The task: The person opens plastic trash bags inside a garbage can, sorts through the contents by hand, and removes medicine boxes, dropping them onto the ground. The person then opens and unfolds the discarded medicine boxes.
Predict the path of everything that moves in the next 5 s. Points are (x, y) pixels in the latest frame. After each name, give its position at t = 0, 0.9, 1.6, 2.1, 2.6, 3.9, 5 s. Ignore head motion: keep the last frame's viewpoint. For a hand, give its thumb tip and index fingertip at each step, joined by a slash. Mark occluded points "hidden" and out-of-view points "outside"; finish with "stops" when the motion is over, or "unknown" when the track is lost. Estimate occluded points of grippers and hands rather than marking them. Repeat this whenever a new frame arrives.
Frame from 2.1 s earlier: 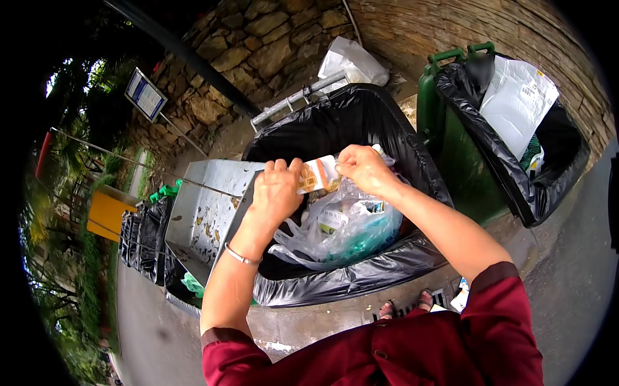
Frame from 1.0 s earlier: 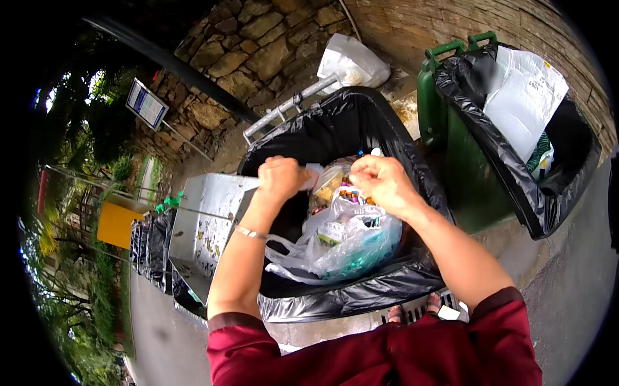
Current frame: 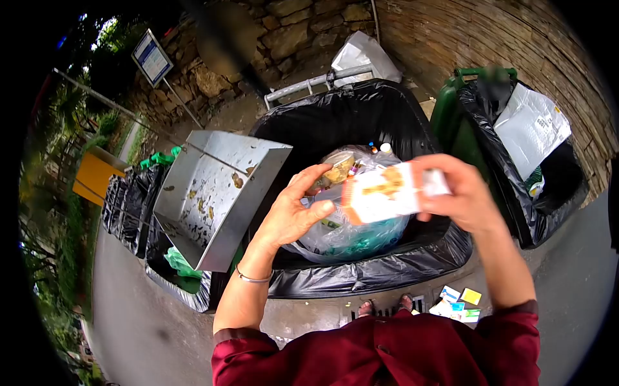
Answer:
white medicine box with purple stripe: hidden hidden (305, 238) (317, 209) (305, 214) (313, 214) (313, 210)
clear plastic bag with green print: (356, 239) (320, 234) (334, 254) (336, 244) stops
left hand: (337, 210)/(326, 165) (268, 216)/(272, 205) (299, 302)/(300, 295) (298, 302)/(307, 295) (305, 221)/(294, 193) (306, 216)/(300, 201) (313, 221)/(298, 204)
right hand: (424, 203)/(417, 174) (330, 237)/(332, 239) (310, 243)/(304, 225) (320, 217)/(314, 190) (309, 195)/(305, 185) (334, 206)/(324, 199) (322, 220)/(315, 210)

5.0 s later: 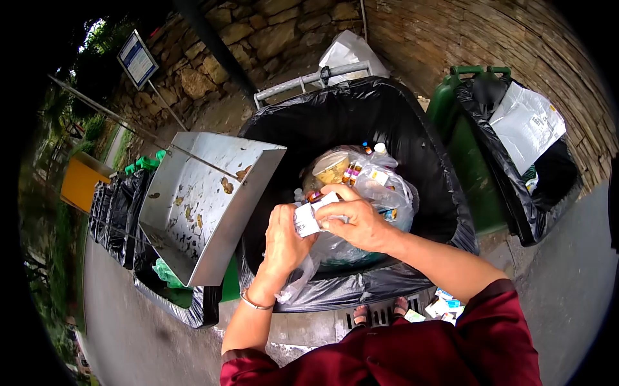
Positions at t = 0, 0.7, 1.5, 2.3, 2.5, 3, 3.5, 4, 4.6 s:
white medicine box with purple stripe: (313, 216) (316, 213) (439, 248) hidden hidden hidden hidden hidden hidden
flat white medicine box with green edge: hidden hidden hidden (339, 228) (337, 223) (319, 207) (439, 305) hidden hidden
clear plastic bag with green print: (337, 253) (349, 248) (340, 249) (316, 252) (320, 252) (319, 250) (335, 248) (330, 256) (327, 261)
left hand: (312, 228)/(297, 210) (306, 225)/(301, 203) (324, 276)/(302, 221) (289, 311)/(289, 302) (289, 312)/(291, 302) (285, 263)/(273, 240) (295, 291)/(302, 275) (296, 309)/(296, 309) (297, 308)/(296, 307)
right hand: (325, 228)/(317, 217) (329, 222)/(330, 205) (469, 231)/(450, 210) (338, 218)/(339, 210) (341, 218)/(341, 214) (332, 213)/(328, 205) (451, 241)/(439, 206) (379, 238)/(388, 233) (338, 227)/(346, 211)

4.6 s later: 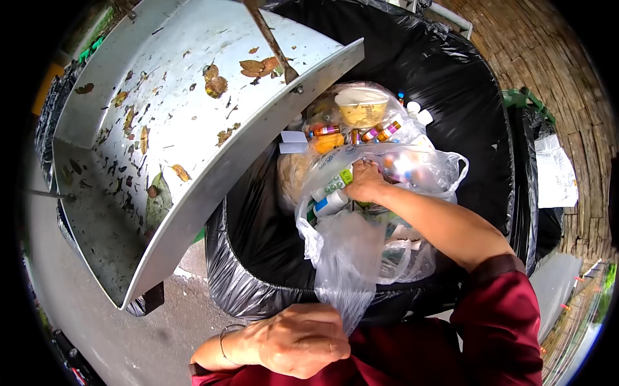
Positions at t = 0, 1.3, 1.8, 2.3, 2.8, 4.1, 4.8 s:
lime green and white medicine box: (340, 180) (507, 199) (498, 237) (504, 244) (465, 126) (423, 134) (465, 187)
clear plastic bag with green print: (358, 256) (382, 245) stops
left hand: (337, 349)/(342, 352) (444, 234)/(421, 120) (406, 237)/(448, 170) (406, 237)/(441, 158) (444, 113)/(486, 90) (388, 167)/(437, 93) (425, 215)/(502, 155)
right hand: (345, 186)/(358, 167) (443, 237)/(470, 173) (497, 229)/(495, 178) (527, 241)/(527, 204) (506, 195)/(506, 173) (489, 186)/(486, 173) (478, 195)/(470, 183)

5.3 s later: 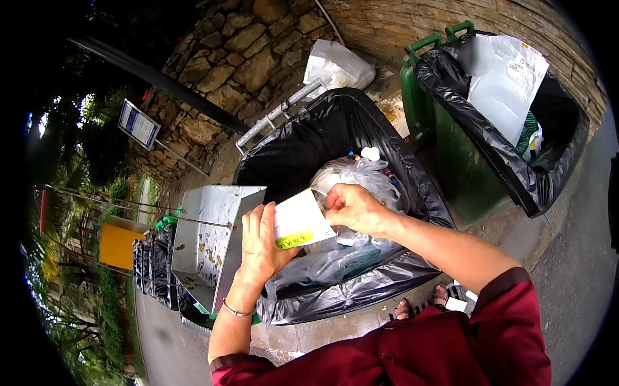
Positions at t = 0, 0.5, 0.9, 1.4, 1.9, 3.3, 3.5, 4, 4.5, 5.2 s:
lime green and white medicine box: (301, 221) (308, 220) (268, 231) (290, 215) (474, 288) hidden hidden hidden hidden hidden
plastic tray of medicine vials: hidden hidden (343, 164) (365, 152) stops
clear plastic bag with green print: (334, 262) (334, 262) (334, 262) (334, 262) (334, 262) (285, 262) (282, 256) (244, 208) (300, 207) (300, 207)
clear plastic bag with blue print: (360, 237) (360, 237) (360, 237) (360, 237) (360, 237) (365, 230) (358, 229) (351, 249) (347, 244) (318, 247)
left hand: (294, 246)/(275, 203) (294, 244)/(280, 205) (261, 264)/(235, 221) (299, 250)/(249, 203) (289, 282)/(289, 260) (263, 279)/(262, 277) (255, 268)/(259, 263) (180, 170)/(181, 165) (298, 278)/(304, 250) (248, 250)/(242, 232)
right hand: (325, 219)/(326, 210) (323, 227)/(321, 217) (351, 176)/(354, 169) (312, 217)/(311, 194) (513, 217)/(520, 159) (375, 241)/(361, 230) (375, 249)/(373, 240) (391, 255)/(387, 246) (387, 241)/(384, 243) (406, 230)/(390, 230)

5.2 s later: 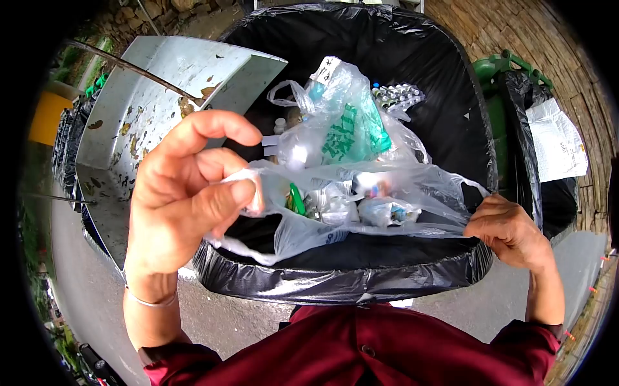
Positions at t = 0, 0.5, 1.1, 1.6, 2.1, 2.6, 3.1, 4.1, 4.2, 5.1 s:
clear plastic bag with green print: (339, 121) (339, 121) (339, 121) (339, 121) (339, 121) (339, 121) (317, 185) (335, 218) stops
clear plastic bag with blue print: (356, 205) (353, 250) (392, 160) (433, 90) (464, 193) (459, 159) (467, 73) (489, 201) (508, 219) (600, 131)
left hand: (252, 184)/(243, 129) (420, 98)/(400, 36) (256, 126)/(265, 147) outside (544, 38)/(545, 72) (298, 223)/(270, 191) (247, 207)/(246, 203) (417, 240)/(479, 156) (427, 235)/(484, 175) unknown
right hand: (479, 238)/(472, 233) (328, 192)/(333, 133) unknown

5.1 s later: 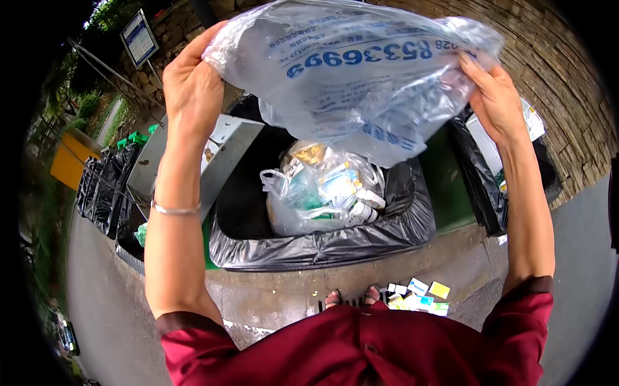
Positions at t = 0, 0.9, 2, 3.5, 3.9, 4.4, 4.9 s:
clear plastic bag with blue print: (358, 77) (446, 160) (464, 323) (399, 320) (405, 316) (426, 316) (433, 324)
red and white medicine box: hidden (394, 368) hidden (384, 341) (392, 337) (395, 333) (428, 338)
left hand: (228, 39)/(235, 28) (369, 28)/(395, 23) (417, 347)/(424, 323) (389, 328)/(390, 326) (401, 335)/(399, 318) (415, 351)/(424, 325) (431, 364)/(443, 330)
right hand: (459, 63)/(447, 55) (492, 200)/(509, 166) (450, 358)/(451, 355) (408, 340)/(416, 335) (411, 339)/(427, 331) (426, 357)/(446, 336) (445, 366)/(462, 341)

